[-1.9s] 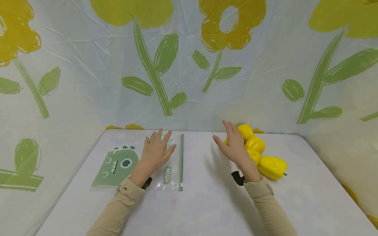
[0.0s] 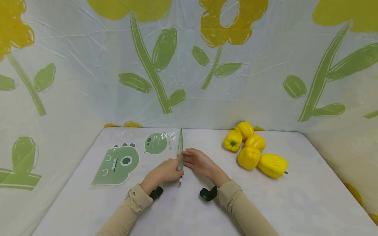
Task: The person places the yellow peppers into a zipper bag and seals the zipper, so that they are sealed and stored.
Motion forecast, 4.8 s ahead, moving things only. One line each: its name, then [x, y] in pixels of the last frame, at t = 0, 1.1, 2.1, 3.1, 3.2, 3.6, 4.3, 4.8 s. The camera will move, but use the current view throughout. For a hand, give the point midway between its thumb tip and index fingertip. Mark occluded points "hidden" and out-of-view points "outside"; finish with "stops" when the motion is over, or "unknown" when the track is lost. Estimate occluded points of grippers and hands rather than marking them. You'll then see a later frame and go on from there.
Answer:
clear zipper bag with green dinosaur print: [142, 159] [146, 154] [146, 153] stops
yellow bell pepper: [233, 141] [233, 141] [230, 138] [221, 129] [218, 125] [193, 135] [179, 144] [177, 138]
right hand: [185, 152] [189, 148] [226, 135] [223, 129] [219, 125] [197, 135] [182, 143] [181, 139]

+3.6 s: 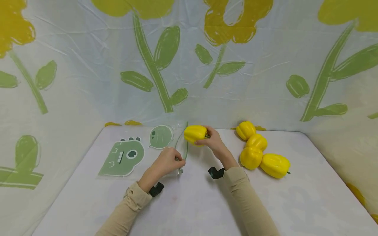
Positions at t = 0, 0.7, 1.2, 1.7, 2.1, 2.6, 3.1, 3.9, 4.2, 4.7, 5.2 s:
yellow bell pepper: [196, 134] [181, 143] [179, 137] [178, 135] stops
yellow bell pepper: [251, 158] [251, 158] [251, 158] [251, 158] [251, 158] [251, 158] [251, 158] [247, 158] [239, 156] [232, 155] [231, 155]
right hand: [199, 134] [183, 143] [183, 138] [183, 138] [183, 136] [206, 126] [254, 129] [251, 156] [239, 154] [233, 155] [232, 157]

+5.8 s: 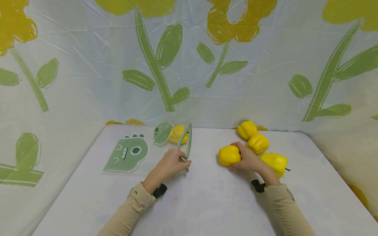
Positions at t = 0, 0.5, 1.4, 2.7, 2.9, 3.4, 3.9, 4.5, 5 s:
yellow bell pepper: [230, 155] [230, 147] [201, 131] [186, 147] [185, 147] [178, 148] [174, 146] [170, 147] [170, 147]
right hand: [231, 157] [233, 149] [203, 134] [199, 148] [197, 150] [189, 151] [187, 154] [190, 149] [238, 128]

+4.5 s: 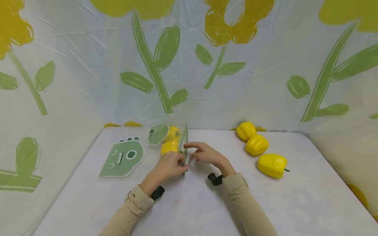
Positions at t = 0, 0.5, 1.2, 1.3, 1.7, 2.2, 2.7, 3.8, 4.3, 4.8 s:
long yellow bell pepper: [272, 165] [272, 165] [272, 166] [272, 166] [271, 164] [271, 146] [242, 123] [194, 148] [191, 149] [184, 150]
right hand: [189, 151] [237, 129] [280, 167] [279, 167] [278, 165] [276, 148] [246, 125] [197, 149] [194, 150] [188, 151]

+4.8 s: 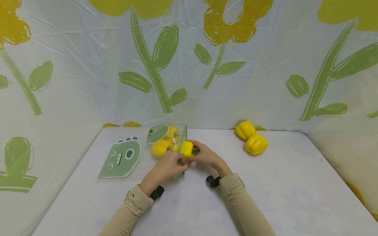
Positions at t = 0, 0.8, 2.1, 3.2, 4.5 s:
long yellow bell pepper: [183, 150] [182, 151] [170, 149] stops
right hand: [187, 151] [195, 152] [188, 152] [199, 139] [259, 137]

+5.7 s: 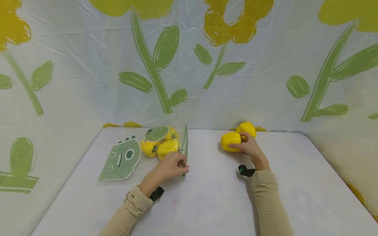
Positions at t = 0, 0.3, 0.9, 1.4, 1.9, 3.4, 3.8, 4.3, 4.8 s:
yellow bell pepper: [232, 142] [225, 132] [200, 135] [189, 140] [181, 141] [176, 140] [175, 139] [172, 140] [171, 140]
right hand: [236, 138] [230, 130] [203, 134] [194, 139] [189, 138] [188, 141] [186, 142] [184, 141] [183, 140]

